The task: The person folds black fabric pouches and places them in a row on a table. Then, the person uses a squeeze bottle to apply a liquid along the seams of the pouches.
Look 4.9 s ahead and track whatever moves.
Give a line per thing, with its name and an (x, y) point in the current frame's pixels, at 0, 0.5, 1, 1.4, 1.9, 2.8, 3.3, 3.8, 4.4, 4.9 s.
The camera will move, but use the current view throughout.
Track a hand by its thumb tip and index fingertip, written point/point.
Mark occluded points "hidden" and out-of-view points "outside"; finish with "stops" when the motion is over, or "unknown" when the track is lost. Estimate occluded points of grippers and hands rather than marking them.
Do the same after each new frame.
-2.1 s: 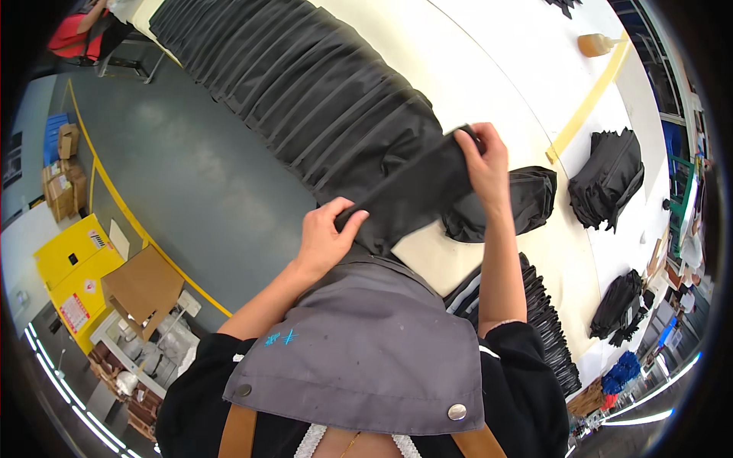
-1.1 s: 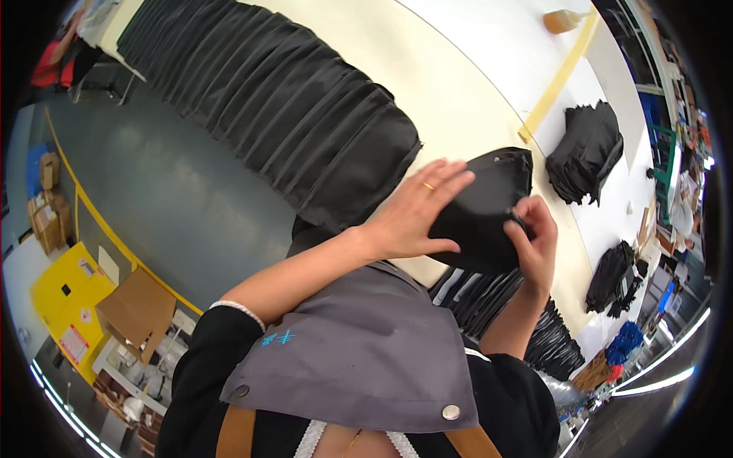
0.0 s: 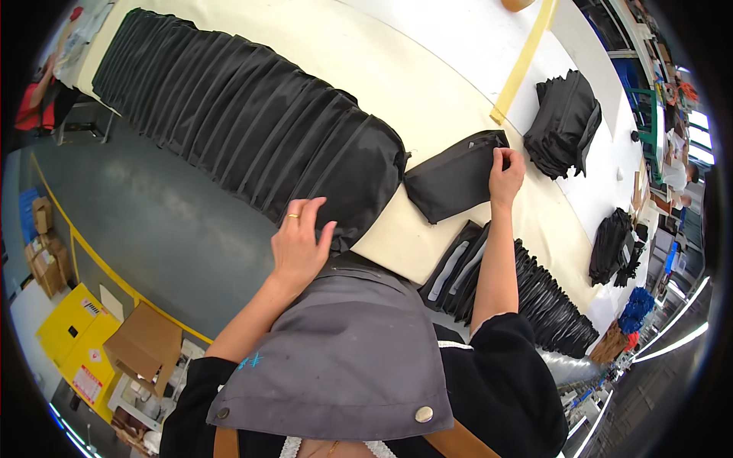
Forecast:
black fabric pouch: (456, 177) (481, 241) (370, 218) (364, 194) (362, 189) (362, 189) hidden hidden hidden hidden
black fabric pouch: hidden (475, 171) (475, 171) (475, 171) (475, 191) (382, 201) (379, 201) (379, 201) (379, 201) hidden
squeeze bottle of amber liquid: (517, 3) (517, 3) (517, 3) (517, 3) (517, 3) (517, 3) (517, 3) (520, 1) (446, 8) (151, 123)
left hand: (332, 224)/(322, 200) (439, 253)/(446, 189) (338, 243)/(331, 228) (329, 224)/(332, 204) (397, 244)/(390, 190) (344, 241)/(347, 216) (387, 235)/(397, 205) (385, 243)/(389, 225) (335, 243)/(344, 231) (134, 262)/(135, 257)
right hand: (494, 150)/(503, 147) (510, 227)/(518, 220) (411, 145)/(419, 143) (417, 128)/(432, 121) (513, 184)/(516, 180) (406, 145)/(417, 145) (498, 56)/(507, 58) (504, 5)/(531, 15) (458, 23)/(453, 15) (221, 88)/(237, 76)

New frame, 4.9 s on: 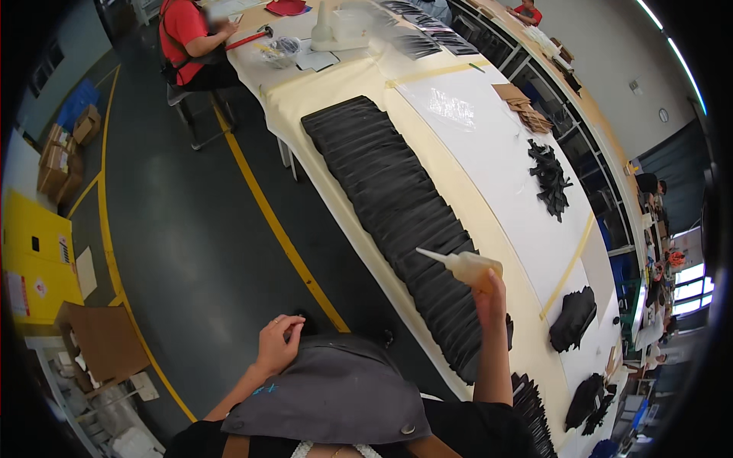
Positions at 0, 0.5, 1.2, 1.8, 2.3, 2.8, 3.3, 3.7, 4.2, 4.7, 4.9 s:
squeeze bottle of amber liquid: (474, 269) (431, 185) (370, 80) (381, 83) (382, 90) (380, 86) (375, 85) (367, 85) (349, 92) (344, 91) (343, 93)
left hand: (301, 325)/(304, 321) (273, 246)/(277, 243) (296, 145)/(298, 149) (305, 132)/(303, 141) stops
right hand: (491, 271)/(483, 262) (462, 200)/(442, 191) (389, 116)/(397, 116) (401, 114)/(407, 119) (401, 116)/(408, 125) (397, 112)/(405, 122) (392, 109)/(401, 120) (383, 110)/(393, 120) (363, 120)/(373, 128) (357, 121)/(366, 129) (354, 124)/(366, 130)

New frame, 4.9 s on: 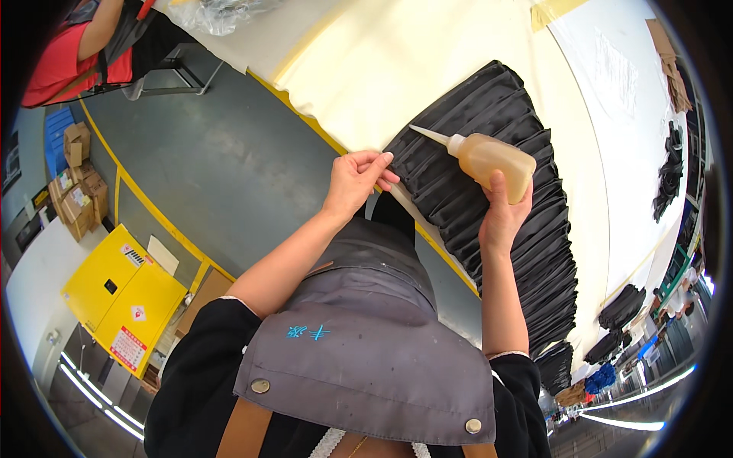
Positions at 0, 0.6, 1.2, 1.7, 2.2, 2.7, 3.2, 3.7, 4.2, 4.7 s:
squeeze bottle of amber liquid: (495, 164) (568, 157) (561, 139) (532, 154) (493, 183) (581, 166) (574, 160) (559, 170) (538, 180) (505, 198)
left hand: (389, 154)/(392, 167) (391, 169)/(385, 168) (389, 168)/(385, 169) (391, 167)/(388, 170) (391, 166)/(388, 169) (404, 192)/(398, 187) (407, 188)/(399, 184) stops
right hand: (494, 171)/(508, 160) (583, 171)/(574, 155) (572, 142)/(571, 138) (542, 156)/(544, 148) (512, 185)/(511, 173) (596, 180)/(588, 167) (586, 165)/(583, 157) (570, 175)/(570, 165) (548, 186)/(551, 174) (524, 205)/(520, 188)

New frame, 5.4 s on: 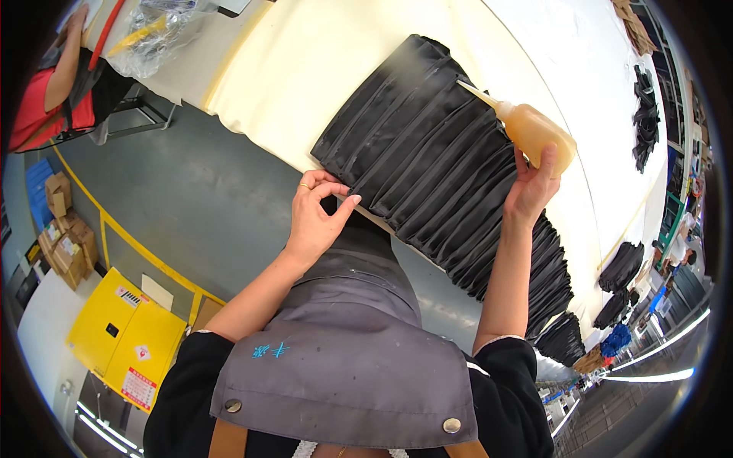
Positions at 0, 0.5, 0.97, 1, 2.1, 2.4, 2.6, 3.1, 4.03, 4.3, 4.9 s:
squeeze bottle of amber liquid: (538, 137) (518, 149) (487, 174) (483, 176) (545, 155) (528, 160) (517, 168) (483, 197) (547, 166) (537, 172) (503, 200)
right hand: (553, 146)/(549, 134) (532, 153)/(529, 141) (499, 179)/(500, 164) (495, 181)/(497, 166) (561, 167)/(552, 151) (544, 167)/(537, 154) (533, 173)/(526, 158) (496, 201)/(492, 186) (561, 174)/(556, 161) (552, 178)/(546, 165) (517, 206)/(512, 189)

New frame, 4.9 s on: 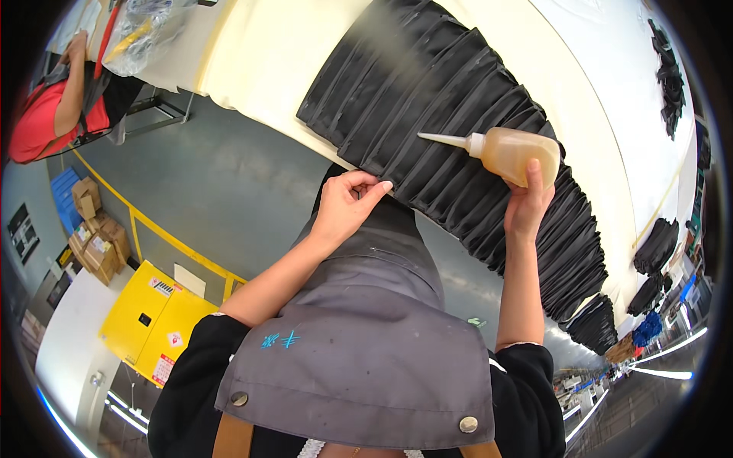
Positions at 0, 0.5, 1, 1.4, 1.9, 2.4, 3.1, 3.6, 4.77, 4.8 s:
squeeze bottle of amber liquid: (520, 156) (546, 169) (573, 136) (559, 137) (531, 159) (514, 186) (579, 149) (555, 158) (579, 182) (578, 181)
left hand: (387, 184)/(380, 191) (390, 198)/(384, 199) (398, 198)/(389, 201) (398, 198)/(389, 201) (399, 198)/(389, 201) (399, 200)/(390, 203) (413, 206)/(399, 210) (412, 207)/(398, 211) (422, 221)/(415, 221) (422, 221)/(415, 221)
right hand: (535, 160)/(530, 144) (571, 177)/(545, 153) (591, 147)/(583, 131) (575, 142)/(568, 128) (546, 163)/(541, 148) (541, 192)/(524, 171) (594, 161)/(588, 145) (571, 164)/(564, 149) (599, 196)/(582, 172) (598, 196)/(580, 171)

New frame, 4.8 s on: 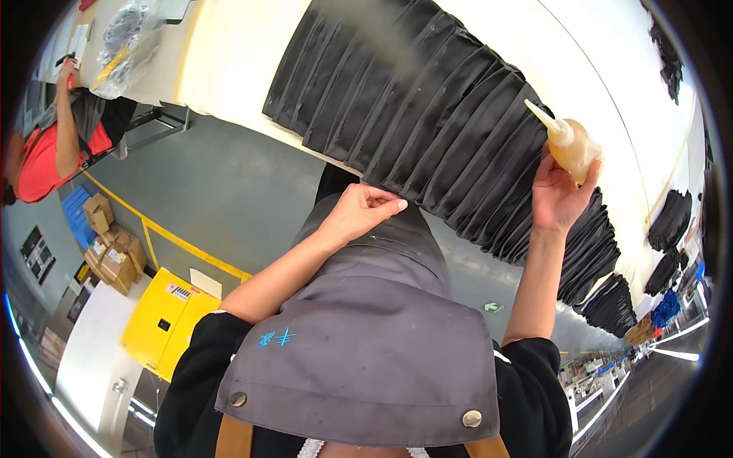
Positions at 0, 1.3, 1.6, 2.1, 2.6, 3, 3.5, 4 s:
squeeze bottle of amber liquid: (573, 149) (574, 141) (571, 135) (565, 126) (547, 135) (528, 154) (519, 177) (584, 138)
left hand: (405, 204)/(400, 204) (405, 193)/(404, 201) (401, 194)/(402, 201) (401, 193)/(402, 200) (403, 192)/(404, 198) (404, 191)/(405, 199) (405, 194)/(405, 201) (419, 204)/(414, 208)
right hand: (597, 163)/(575, 138) (589, 154)/(584, 135) (586, 145)/(579, 128) (580, 134)/(573, 118) (560, 140)/(554, 123) (541, 158)/(535, 139) (544, 181)/(526, 158) (602, 150)/(593, 131)

